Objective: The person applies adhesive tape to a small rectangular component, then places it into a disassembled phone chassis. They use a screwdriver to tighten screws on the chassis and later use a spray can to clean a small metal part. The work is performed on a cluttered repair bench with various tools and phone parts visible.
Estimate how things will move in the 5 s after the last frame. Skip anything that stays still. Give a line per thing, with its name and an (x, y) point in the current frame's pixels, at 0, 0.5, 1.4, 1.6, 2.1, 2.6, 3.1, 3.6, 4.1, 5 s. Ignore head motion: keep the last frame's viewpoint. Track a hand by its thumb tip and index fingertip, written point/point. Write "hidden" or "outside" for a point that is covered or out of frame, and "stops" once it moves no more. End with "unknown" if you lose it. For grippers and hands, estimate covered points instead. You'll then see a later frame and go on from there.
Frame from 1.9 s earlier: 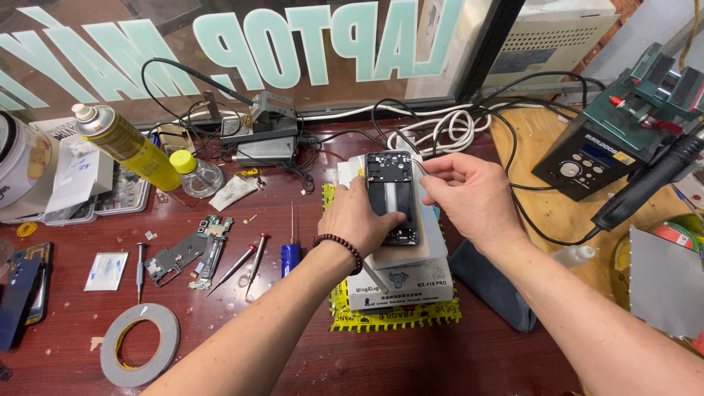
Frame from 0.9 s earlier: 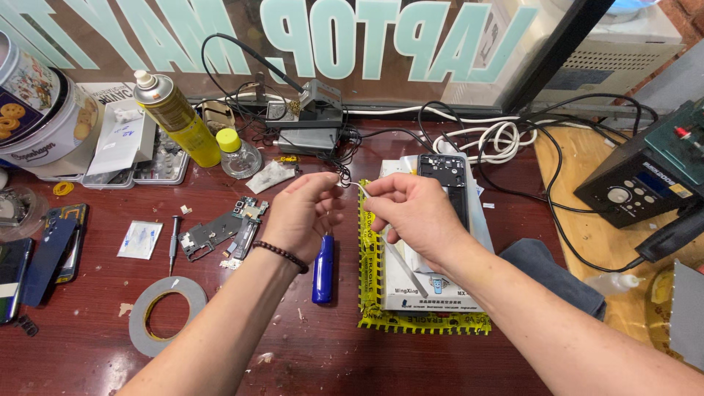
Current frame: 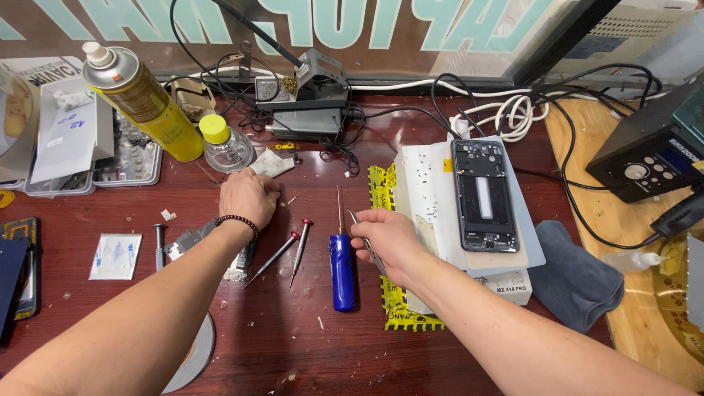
curved metal tweezers: (370, 247) (367, 249) (320, 233) (289, 237) (278, 234) (254, 237) (262, 225) (276, 235) (262, 231) (259, 183)
small charging port board: (234, 274) (234, 274) hidden hidden hidden hidden hidden hidden hidden (133, 180)
phone motherboard with flex cables: (244, 253) (244, 253) (244, 253) (207, 235) (192, 226) (204, 219) (221, 217) (229, 220) (230, 214) (238, 217)
left hand: (276, 194)/(276, 191) (261, 188)/(261, 180) (243, 272)/(230, 263) (254, 264)/(244, 257) (258, 250)/(261, 242) (260, 246)/(264, 240) (255, 243)/(254, 241) (265, 255)/(266, 252) (262, 250)/(259, 248) (141, 180)/(168, 157)
right hand: (355, 228)/(355, 219) (359, 236)/(360, 229) (304, 246)/(306, 242) (271, 253)/(273, 246) (264, 241)/(271, 233) (259, 242)/(267, 237) (255, 232)/(261, 225) (265, 244)/(267, 234) (258, 244)/(254, 221) (256, 189)/(252, 188)

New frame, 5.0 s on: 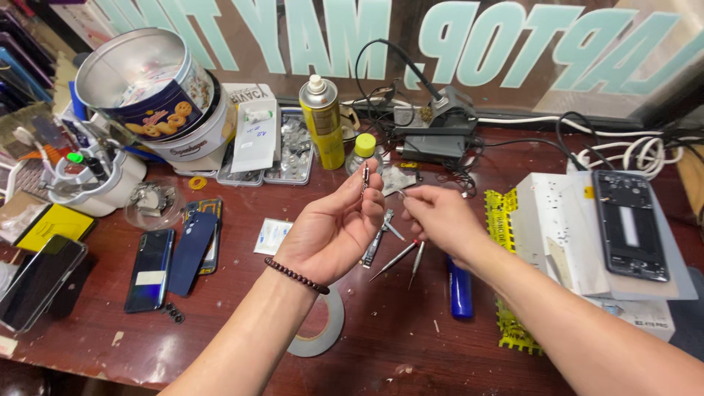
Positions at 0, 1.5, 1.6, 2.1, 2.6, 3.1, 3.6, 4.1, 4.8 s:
curved metal tweezers: (405, 196) (469, 167) (465, 171) (479, 182) (476, 168) (480, 181) stops
small charging port board: (365, 176) (439, 153) (439, 153) (461, 161) (448, 156) (454, 168) (456, 172) (460, 174) (467, 173)
left hand: (354, 179)/(370, 163) (432, 161)/(435, 146) (433, 163)/(435, 147) (456, 173)/(458, 155) (444, 166)/(439, 154) (442, 153)/(450, 155) (445, 157)/(448, 157) (447, 158)/(448, 158) (464, 163)/(462, 150)
right hand: (404, 200)/(396, 200) (480, 177)/(460, 179) (480, 180)/(462, 180) (488, 192)/(482, 201) (487, 175)/(473, 184) (479, 185)/(479, 167) (488, 187)/(466, 183) (486, 191)/(468, 190) (486, 189)/(472, 188)

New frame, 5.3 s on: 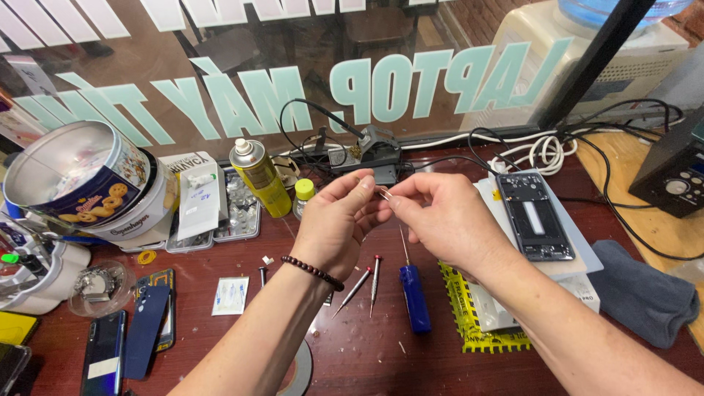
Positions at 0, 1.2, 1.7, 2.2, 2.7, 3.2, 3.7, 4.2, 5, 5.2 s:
curved metal tweezers: (386, 195) (387, 208) (390, 219) (374, 219) (388, 226) (389, 227) (368, 329) (346, 322) stops
small charging port board: (378, 189) (377, 197) (385, 208) (365, 208) (378, 215) (372, 220) (253, 245) (172, 247) outside outside
left hand: (367, 180)/(373, 174) (365, 186)/(372, 186) (376, 203)/(381, 204) (353, 198)/(361, 201) (369, 205)/(370, 204) (362, 218)/(367, 215) (241, 231)/(249, 237) (153, 237)/(160, 247) outside outside
right hand: (393, 200)/(387, 202) (394, 210)/(383, 205) (394, 217)/(387, 217) (385, 217)/(375, 210) (391, 224)/(384, 224) (389, 227)/(381, 227) (361, 298)/(367, 302) (280, 252)/(290, 252) (1, 243)/outside outside

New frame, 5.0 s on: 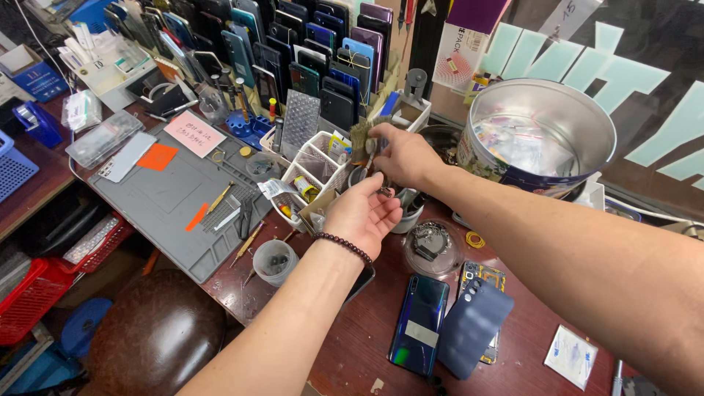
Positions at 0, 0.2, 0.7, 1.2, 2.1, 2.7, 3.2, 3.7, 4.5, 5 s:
small charging port board: (386, 191) (386, 192) (578, 238) outside outside outside outside outside outside outside
white and purple toothbrush: (372, 151) (382, 151) (687, 190) outside outside outside outside outside outside outside
left hand: (377, 175)/(381, 186) (379, 175)/(384, 186) (579, 215)/(582, 213) outside outside outside outside outside outside outside/(702, 300)
right hand: (381, 163)/(376, 135) (380, 154)/(384, 143) (653, 173)/(641, 169) outside outside outside outside outside outside outside

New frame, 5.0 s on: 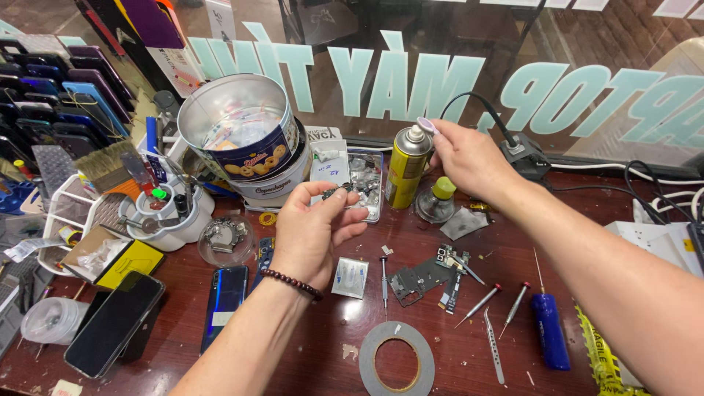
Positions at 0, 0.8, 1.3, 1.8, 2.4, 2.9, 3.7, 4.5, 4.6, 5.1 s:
small charging port board: (337, 191) (336, 207) (349, 207) (373, 202) (370, 192) (376, 201) (376, 200) (372, 204) (373, 203) (376, 209)
white and purple toothbrush: (429, 128) (416, 136) (401, 145) (380, 189) (387, 177) (389, 192) (396, 185) (402, 186) (397, 183) (388, 198)
left hand: (340, 195)/(335, 189) (328, 198)/(336, 199) (342, 202)/(348, 200) (366, 197)/(362, 190) (366, 201)/(361, 192) (371, 204)/(368, 198) (367, 205)/(369, 201) (362, 205)/(364, 203) (361, 205)/(367, 204) (362, 204)/(371, 206)
right hand: (438, 137)/(428, 126) (426, 144)/(418, 129) (417, 157)/(403, 129) (405, 189)/(383, 161) (407, 195)/(384, 168) (418, 198)/(398, 174) (414, 204)/(393, 179) (414, 198)/(395, 170) (411, 201)/(392, 173) (412, 201)/(387, 176)

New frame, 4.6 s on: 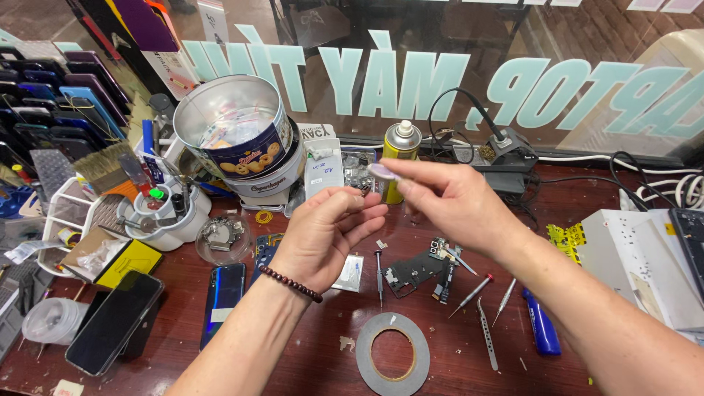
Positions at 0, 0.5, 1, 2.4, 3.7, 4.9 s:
white and purple toothbrush: (386, 173) (377, 188) (375, 187) (405, 130) (372, 179) (373, 181)
left hand: (352, 196)/(358, 195) (353, 194)/(362, 197) (348, 191)/(362, 191) (360, 199)/(354, 179) (366, 199)/(355, 188) (362, 199)/(353, 187)
right hand: (400, 190)/(381, 164) (401, 190)/(377, 167) (397, 191)/(378, 168) (416, 136)/(405, 123) (390, 195)/(369, 165) (395, 191)/(371, 169)

